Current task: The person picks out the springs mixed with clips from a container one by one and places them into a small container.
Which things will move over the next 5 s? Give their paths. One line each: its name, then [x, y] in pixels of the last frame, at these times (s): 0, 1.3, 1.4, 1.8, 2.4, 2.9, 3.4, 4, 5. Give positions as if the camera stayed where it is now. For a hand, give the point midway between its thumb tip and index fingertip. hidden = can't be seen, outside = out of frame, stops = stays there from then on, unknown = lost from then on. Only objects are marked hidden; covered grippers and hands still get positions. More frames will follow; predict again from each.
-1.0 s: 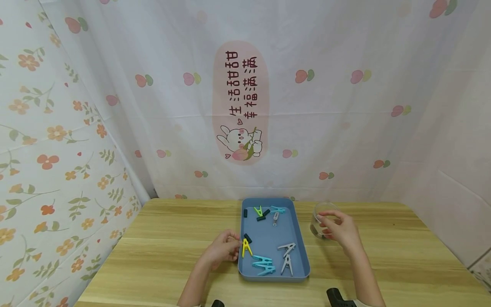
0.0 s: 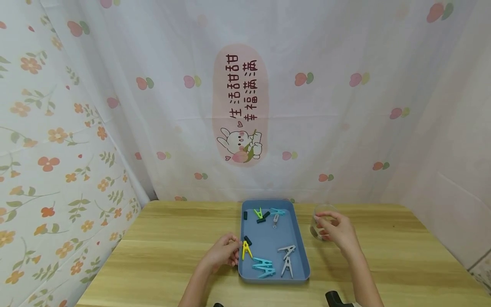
right hand: [319, 218] [299, 217] [297, 217] [291, 219] [279, 223] [270, 229] [265, 230] [262, 230] [257, 233]

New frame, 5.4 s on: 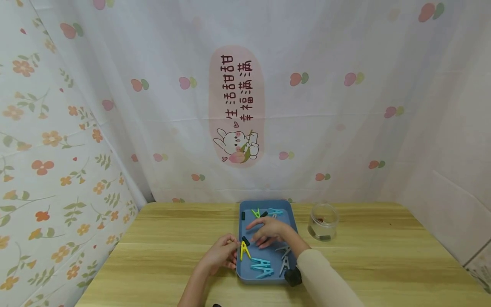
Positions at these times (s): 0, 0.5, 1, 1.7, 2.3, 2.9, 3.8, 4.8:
small black spring: [246, 240] [246, 240] [246, 240] [246, 240] [246, 240] [247, 238] [248, 231] [249, 227]

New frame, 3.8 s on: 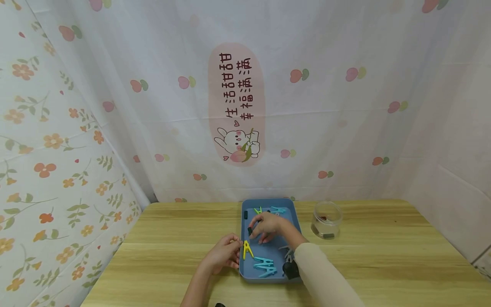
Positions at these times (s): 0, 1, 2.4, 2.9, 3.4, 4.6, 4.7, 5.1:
small black spring: [250, 230] [250, 227] [252, 222] [255, 219] [258, 221] [264, 224] stops
right hand: [251, 235] [252, 230] [254, 224] [256, 222] [260, 224] [266, 226] stops

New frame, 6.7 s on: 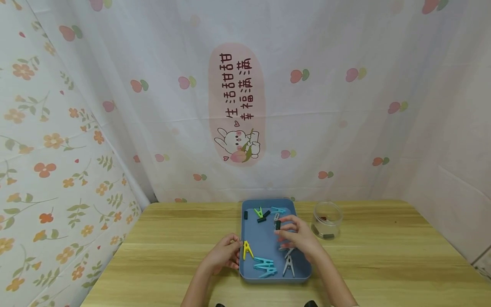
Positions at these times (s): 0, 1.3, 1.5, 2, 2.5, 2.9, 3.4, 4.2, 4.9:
small black spring: [278, 225] [287, 221] [289, 219] [293, 218] [297, 217] [300, 216] [305, 214] [317, 212] [326, 212]
right hand: [280, 228] [290, 222] [292, 221] [295, 220] [299, 219] [303, 218] [308, 216] [320, 214] [330, 214]

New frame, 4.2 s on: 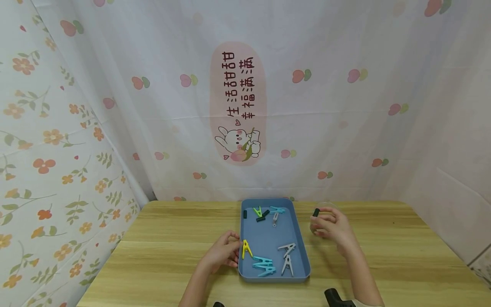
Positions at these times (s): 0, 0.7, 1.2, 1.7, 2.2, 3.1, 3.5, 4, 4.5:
small black spring: [316, 212] [326, 212] [330, 213] [332, 213] [333, 215] [333, 215] [334, 213] hidden hidden
right hand: [319, 214] [329, 214] [334, 214] [335, 215] [336, 216] [337, 216] [337, 215] stops

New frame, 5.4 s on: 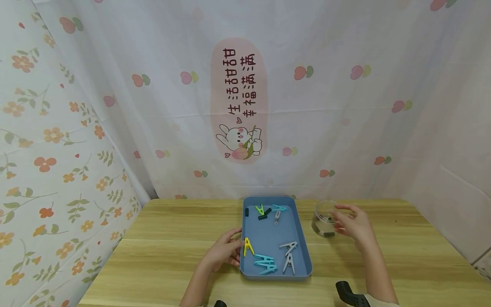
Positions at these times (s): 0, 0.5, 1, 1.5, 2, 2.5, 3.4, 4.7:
right hand: [338, 209] [332, 209] [326, 209] [320, 210] [317, 211] [314, 211] [310, 212] [295, 208]

